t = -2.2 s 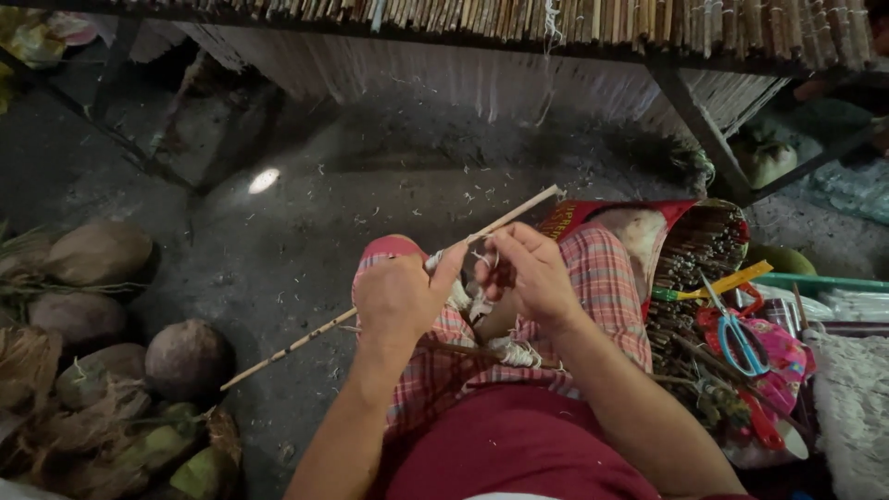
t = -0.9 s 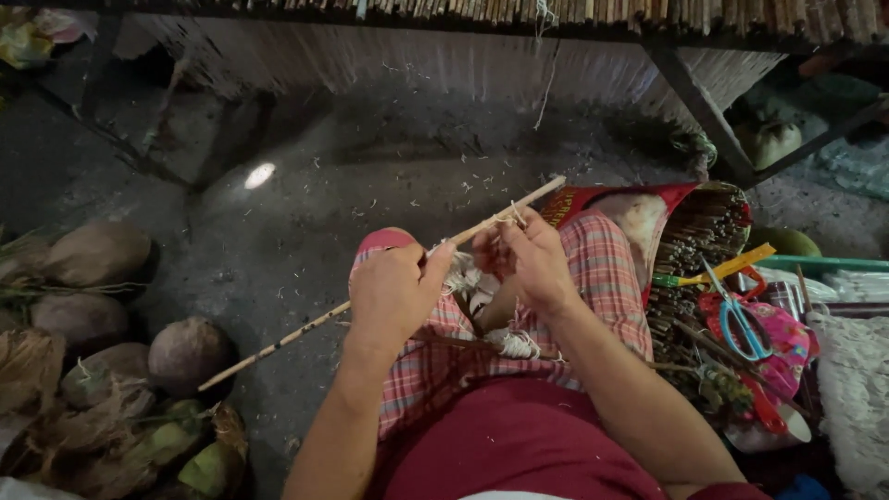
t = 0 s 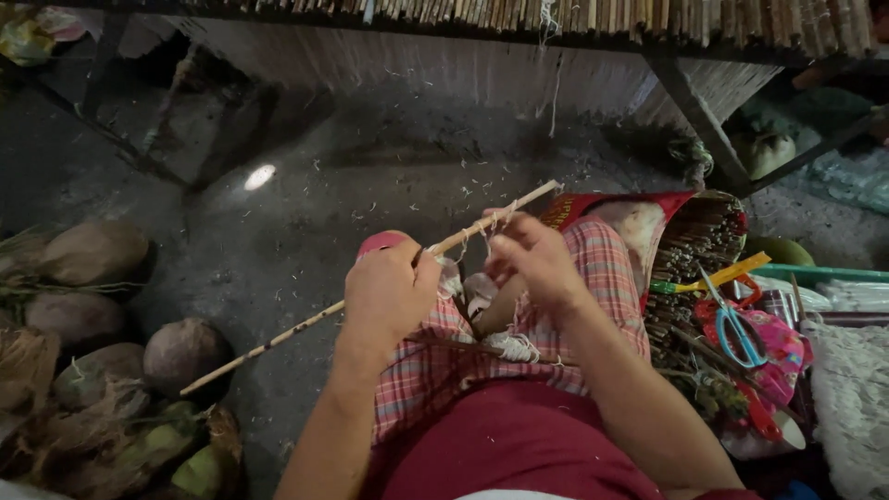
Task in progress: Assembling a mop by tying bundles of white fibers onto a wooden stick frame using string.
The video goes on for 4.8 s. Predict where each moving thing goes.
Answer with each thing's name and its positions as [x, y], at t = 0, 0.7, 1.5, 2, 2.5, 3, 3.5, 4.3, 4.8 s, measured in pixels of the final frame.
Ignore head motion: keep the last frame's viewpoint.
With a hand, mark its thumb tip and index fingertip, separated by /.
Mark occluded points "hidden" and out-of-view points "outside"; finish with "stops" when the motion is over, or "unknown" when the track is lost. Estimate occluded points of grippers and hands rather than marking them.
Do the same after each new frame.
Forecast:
long light wooden stick: [383, 282] [405, 274] [356, 193] [388, 192] [417, 249] [413, 259] [462, 240] stops
bundle of white strings: [447, 275] [469, 279] [440, 233] [450, 214] [461, 269] stops
left hand: [432, 256]/[422, 268] [463, 254]/[449, 254] [418, 164]/[418, 166] [433, 167]/[428, 174] [456, 228]/[452, 231] [458, 237]/[455, 236] [452, 250]/[429, 251] [447, 243]/[418, 282] [454, 250]/[419, 279]
right hand: [495, 240]/[495, 226] [541, 242]/[534, 256] [531, 235]/[527, 250] [529, 232]/[529, 235] [505, 227]/[505, 194] [505, 232]/[502, 222] [511, 203]/[511, 221] [460, 261]/[460, 259] [473, 246]/[471, 251]

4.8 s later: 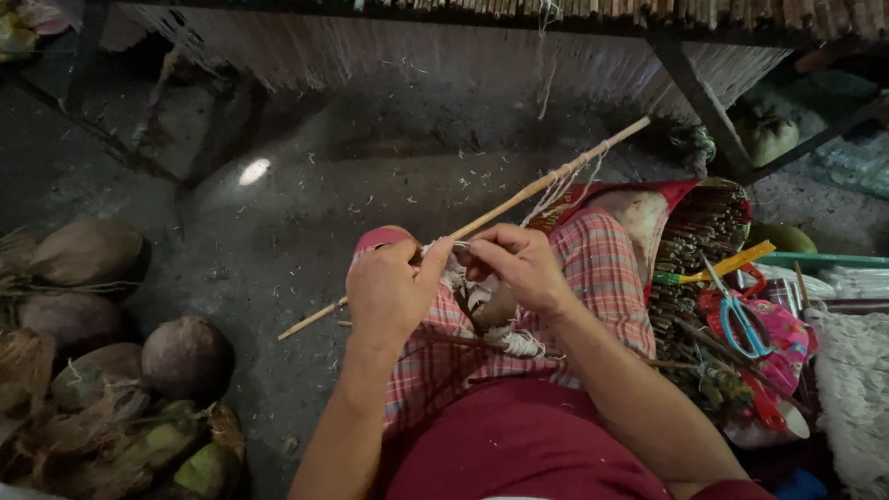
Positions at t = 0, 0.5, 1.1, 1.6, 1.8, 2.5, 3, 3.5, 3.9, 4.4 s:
left hand: [453, 246]/[418, 276] [443, 246]/[420, 285] [440, 246]/[419, 283] [439, 245]/[419, 281] [438, 247]/[420, 284] [446, 248]/[424, 283] [452, 255]/[425, 274] [464, 258]/[424, 281] [449, 262]/[429, 277] [455, 256]/[437, 252]
right hand: [473, 241]/[470, 246] [486, 233]/[488, 229] [478, 235]/[476, 238] [474, 244]/[476, 244] [481, 233]/[480, 237] [461, 269]/[463, 262] [473, 245]/[473, 250] [486, 232]/[486, 243] stops

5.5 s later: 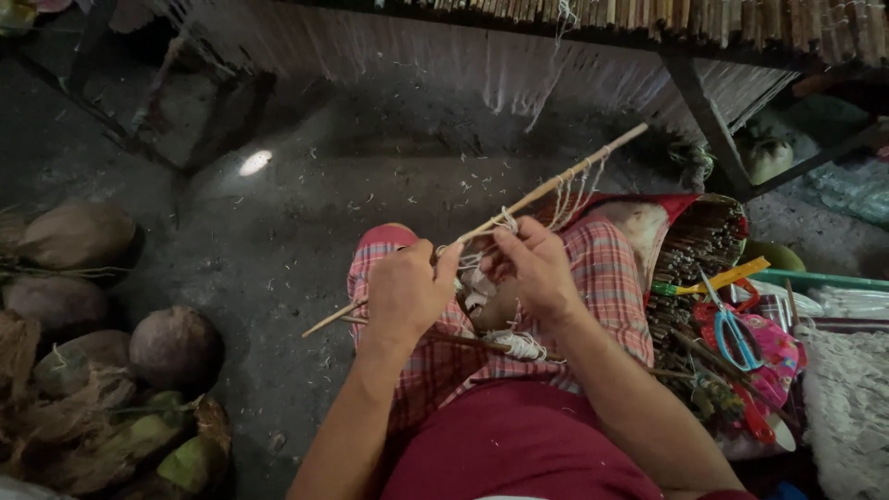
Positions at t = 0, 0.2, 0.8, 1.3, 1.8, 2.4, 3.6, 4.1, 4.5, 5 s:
long light wooden stick: [475, 232] [472, 231] [459, 239] [481, 233] [485, 225] [483, 217] [456, 168] [460, 209] [467, 216] [490, 223]
bundle of white strings: [468, 267] [469, 271] [457, 271] [470, 268] [475, 266] [469, 268] [451, 222] [455, 260] [458, 263] [478, 264]
left hand: [461, 252]/[432, 270] [451, 252]/[434, 265] [453, 249]/[422, 247] [466, 244]/[438, 244] [471, 235]/[447, 237] [464, 228]/[441, 234] [452, 176]/[425, 188] [459, 219]/[431, 229] [456, 227]/[441, 230] [471, 235]/[457, 221]
right hand: [495, 232]/[493, 239] [497, 236]/[496, 238] [525, 215]/[518, 224] [534, 232]/[531, 240] [576, 223]/[570, 222] [570, 214]/[562, 214] [544, 222]/[552, 208] [559, 202]/[569, 166] [583, 193]/[601, 153] [487, 223]/[489, 241]

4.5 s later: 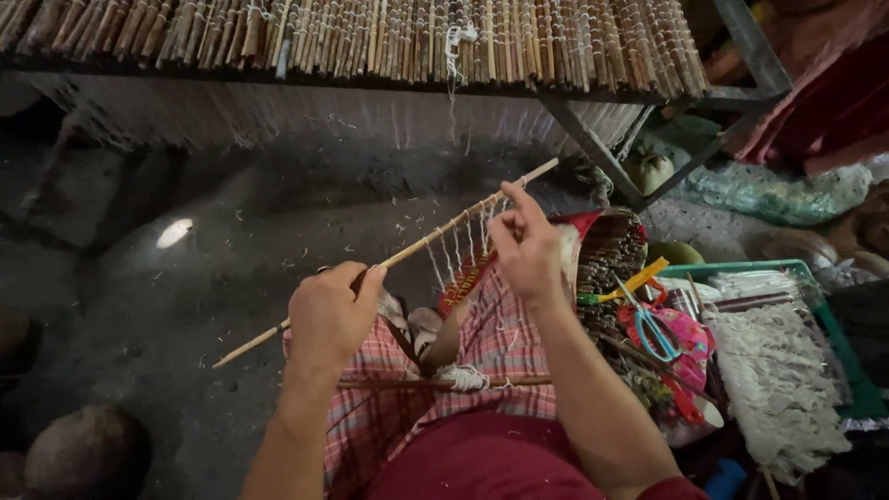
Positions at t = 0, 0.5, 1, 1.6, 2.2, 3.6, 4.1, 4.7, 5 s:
long light wooden stick: [392, 260] [415, 263] [462, 221] [454, 233] [451, 236] [453, 236] [458, 246] [446, 243] [449, 244]
bundle of white strings: [390, 306] [409, 303] [399, 282] [401, 300] [404, 298] [404, 307] [406, 316] [403, 308] [404, 307]
left hand: [382, 272]/[370, 276] [397, 277]/[384, 265] [399, 276]/[360, 299] [392, 284]/[369, 311] [387, 281]/[369, 305] [395, 279]/[365, 304] [405, 284]/[368, 310] [396, 282]/[362, 314] [403, 284]/[362, 315]
right hand: [493, 224]/[501, 188] [414, 263]/[418, 280] [441, 225]/[450, 250] [410, 285]/[411, 280] [430, 263]/[429, 263] [416, 279]/[419, 278] [406, 292]/[407, 295] [418, 274]/[419, 284] [419, 272]/[420, 285]

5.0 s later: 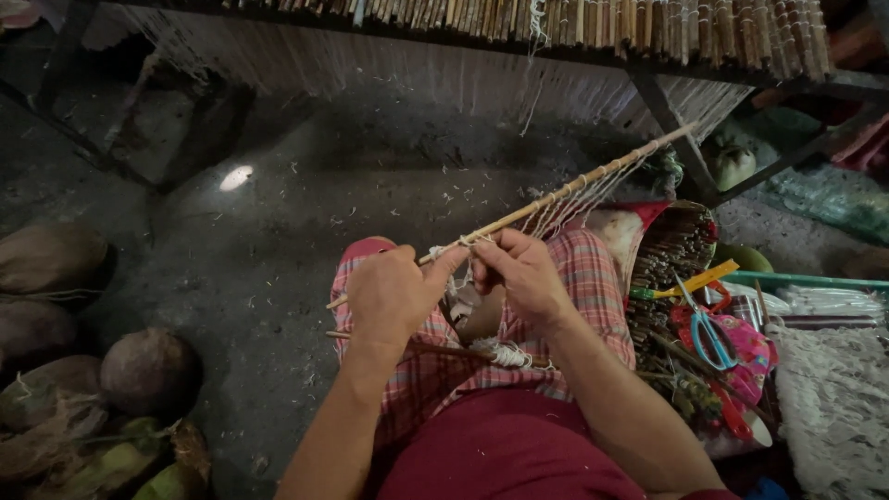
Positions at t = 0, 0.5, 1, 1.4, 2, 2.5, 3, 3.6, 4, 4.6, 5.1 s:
long light wooden stick: [513, 217] [515, 218] [508, 217] [512, 224] [511, 221] [509, 216] [505, 223] [515, 224] [523, 232] [515, 223] [508, 222]
left hand: [461, 252]/[413, 278] [470, 255]/[417, 284] [462, 254]/[414, 288] [448, 256]/[425, 281] [446, 248]/[418, 282] [448, 249]/[418, 281] [456, 255]/[417, 283] [448, 264]/[423, 288] [449, 268]/[429, 292] [459, 259]/[419, 280] [447, 262]/[420, 285]
right hand: [477, 242]/[476, 255] [487, 238]/[482, 251] [497, 232]/[492, 238] [480, 242]/[484, 247] [473, 256]/[475, 254] [471, 259]/[473, 259] [487, 240]/[490, 248] [463, 262]/[474, 273] [467, 269]/[460, 268] [475, 254]/[476, 260] [497, 237]/[497, 242]

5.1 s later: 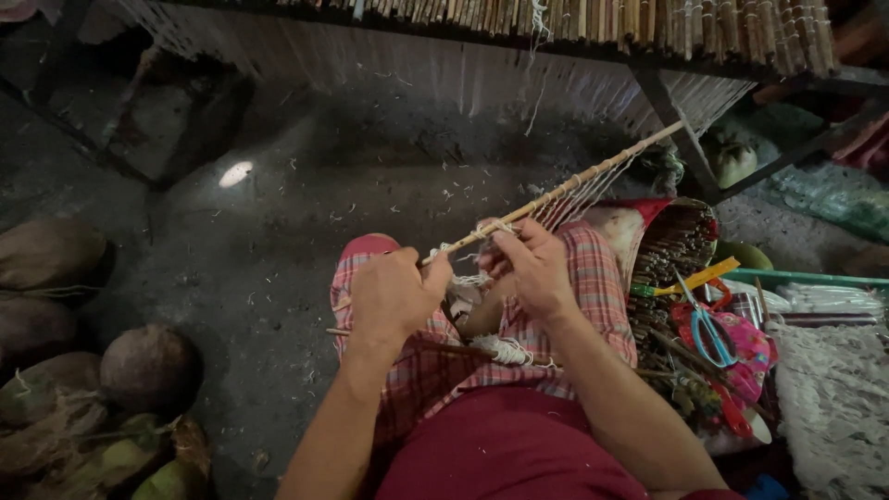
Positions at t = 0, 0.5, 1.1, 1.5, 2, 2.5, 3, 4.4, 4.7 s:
long light wooden stick: [510, 218] [514, 221] [514, 216] [518, 215] [532, 216] [521, 222] [512, 217] [503, 221] [500, 223]
left hand: [448, 258]/[421, 282] [436, 266]/[434, 261] [459, 252]/[427, 256] [453, 252]/[428, 261] [452, 257]/[435, 262] [463, 253]/[418, 264] [448, 256]/[419, 266] [447, 257]/[413, 273] [446, 257]/[414, 274]
right hand: [498, 233]/[498, 238] [473, 254]/[472, 252] [473, 248]/[469, 253] [484, 239]/[479, 249] [472, 256]/[480, 264] [469, 261]/[468, 263] [493, 237]/[489, 243] [500, 234]/[492, 238] [520, 217]/[513, 221]

